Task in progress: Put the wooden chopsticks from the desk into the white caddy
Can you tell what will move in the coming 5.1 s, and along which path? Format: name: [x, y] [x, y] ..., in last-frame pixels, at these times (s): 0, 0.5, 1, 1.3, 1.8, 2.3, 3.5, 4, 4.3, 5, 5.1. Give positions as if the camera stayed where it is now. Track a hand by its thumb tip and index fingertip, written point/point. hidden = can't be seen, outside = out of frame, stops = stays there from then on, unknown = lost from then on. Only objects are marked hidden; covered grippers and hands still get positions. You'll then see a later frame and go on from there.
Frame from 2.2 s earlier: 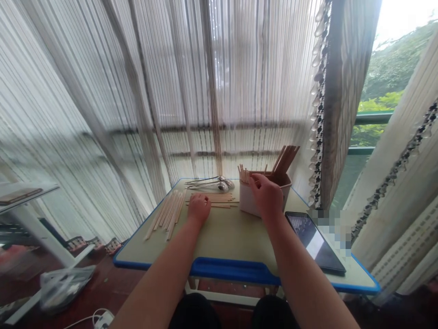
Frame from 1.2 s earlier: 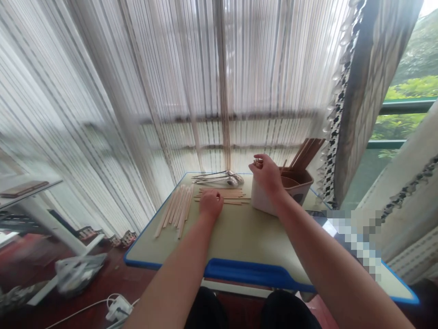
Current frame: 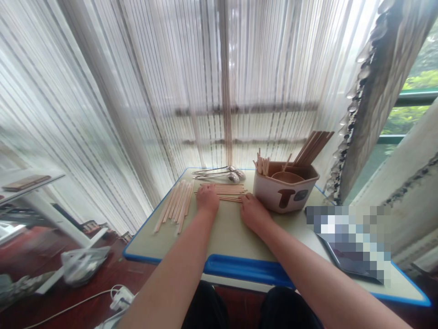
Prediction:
light wooden chopstick: [229, 201] [234, 208] [256, 205] [254, 206] [334, 149] [306, 161] hidden hidden hidden hidden hidden
left hand: [212, 192]/[214, 186] [216, 191]/[214, 188] [220, 194]/[220, 189] [221, 195]/[221, 188] [224, 193]/[220, 186] [224, 192]/[221, 186] [220, 193]/[219, 187] stops
right hand: [243, 204]/[238, 201] [252, 210]/[251, 213] [284, 203]/[279, 202] [271, 206]/[268, 205] [370, 140]/[347, 142] [324, 161]/[316, 163] [277, 166]/[273, 167] [276, 168]/[273, 168] [271, 170]/[269, 173] [264, 180]/[270, 179] [263, 182]/[269, 180]

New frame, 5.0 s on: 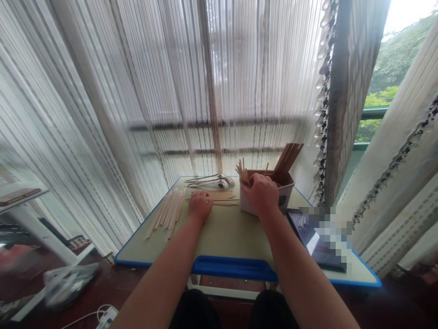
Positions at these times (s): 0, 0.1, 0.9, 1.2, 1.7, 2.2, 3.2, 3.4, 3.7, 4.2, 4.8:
light wooden chopstick: [224, 206] [224, 206] [224, 206] [224, 206] [224, 206] [212, 204] [215, 216] [222, 221] [247, 215] [280, 165] [257, 181]
left hand: [209, 200]/[208, 196] [209, 200]/[208, 196] [210, 199]/[209, 196] [211, 199]/[210, 197] [210, 199]/[210, 198] [198, 197]/[195, 196] [195, 196]/[193, 194] [196, 196]/[194, 195] [200, 197]/[198, 196] [207, 198]/[207, 195] [209, 199]/[208, 196]
right hand: [246, 185]/[251, 184] [245, 187]/[250, 185] [233, 171]/[237, 164] [233, 168]/[236, 170] [229, 172]/[235, 172] [222, 208]/[215, 200] [231, 219]/[227, 220] [242, 229]/[240, 231] [261, 216]/[261, 216] [345, 166]/[332, 166] [264, 172]/[261, 174]

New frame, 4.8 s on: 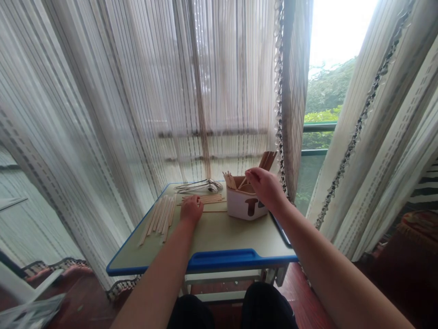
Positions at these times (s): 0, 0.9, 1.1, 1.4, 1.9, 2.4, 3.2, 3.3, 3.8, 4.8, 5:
light wooden chopstick: [215, 211] [207, 215] [209, 215] [214, 210] [210, 203] [235, 174] [257, 186] [250, 187] [248, 179] hidden hidden
left hand: [200, 202]/[199, 199] [193, 202]/[188, 200] [193, 202]/[189, 200] [187, 202]/[187, 200] [190, 202]/[190, 200] [195, 201]/[193, 195] [197, 203]/[198, 200] stops
right hand: [248, 173]/[246, 175] [222, 217]/[217, 219] [223, 218]/[222, 222] [223, 216]/[224, 218] [223, 212]/[220, 210] [243, 197]/[240, 192] [259, 186]/[253, 178] [260, 182]/[255, 178] [263, 164]/[260, 166] [239, 182]/[237, 182] [238, 186]/[236, 186]

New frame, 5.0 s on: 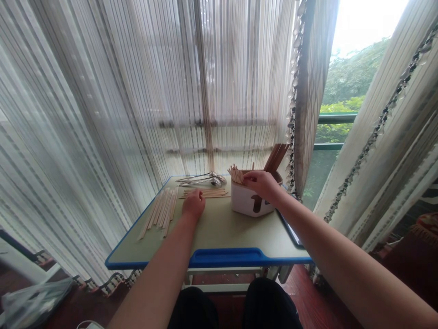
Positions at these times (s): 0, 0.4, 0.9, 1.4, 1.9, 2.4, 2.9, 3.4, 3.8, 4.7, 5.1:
light wooden chopstick: [215, 197] [215, 197] [215, 197] [207, 202] [210, 215] [238, 202] [279, 178] [251, 178] hidden hidden hidden
left hand: [201, 197]/[202, 195] [200, 197]/[201, 195] [192, 199]/[192, 196] [194, 199]/[195, 197] [192, 199]/[193, 196] [194, 199]/[197, 197] [199, 202]/[203, 197] stops
right hand: [244, 180]/[241, 181] [242, 180]/[239, 181] [219, 204]/[213, 194] [220, 207]/[216, 208] [227, 215]/[224, 216] [257, 218]/[245, 216] [294, 180]/[283, 178] [253, 168]/[251, 176] [244, 170]/[242, 175] [241, 164]/[238, 170] [240, 174]/[236, 177]

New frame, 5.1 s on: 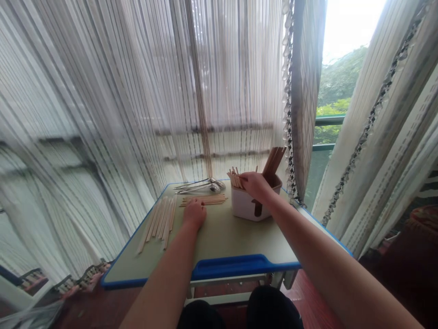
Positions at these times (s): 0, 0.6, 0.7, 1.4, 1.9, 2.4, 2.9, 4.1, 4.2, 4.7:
light wooden chopstick: hidden hidden [213, 204] [205, 204] [210, 212] [210, 210] [210, 205] [262, 161] [269, 157] [251, 172]
light wooden chopstick: hidden hidden hidden hidden [212, 203] [212, 203] [212, 203] [212, 203] [215, 204] [211, 218]
left hand: [202, 207]/[204, 205] [202, 207]/[203, 205] [203, 207]/[203, 205] [191, 207]/[192, 204] [193, 206]/[195, 207] [192, 206]/[188, 201] [198, 204]/[198, 204] [202, 204]/[202, 202] [202, 203]/[203, 203] [200, 206]/[201, 206]
right hand: [240, 178]/[236, 181] [242, 177]/[238, 177] [243, 176]/[239, 176] [214, 212]/[215, 204] [223, 213]/[220, 214] [224, 205]/[223, 210] [215, 202]/[212, 201] [263, 158]/[260, 160] [271, 154]/[269, 157] [251, 168]/[251, 172]

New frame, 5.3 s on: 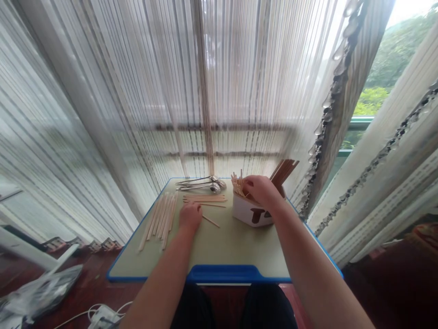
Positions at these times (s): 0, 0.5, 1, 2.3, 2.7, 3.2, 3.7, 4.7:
light wooden chopstick: [209, 220] [210, 221] [210, 221] [209, 221] [208, 221] [207, 224] [233, 222] [255, 192]
right hand: [246, 184]/[244, 187] [243, 171]/[237, 167] [235, 174]/[231, 174] [233, 171]/[232, 179] [231, 178]/[234, 175] [223, 226]/[222, 229] [237, 215]/[234, 217] [268, 178]/[260, 183]

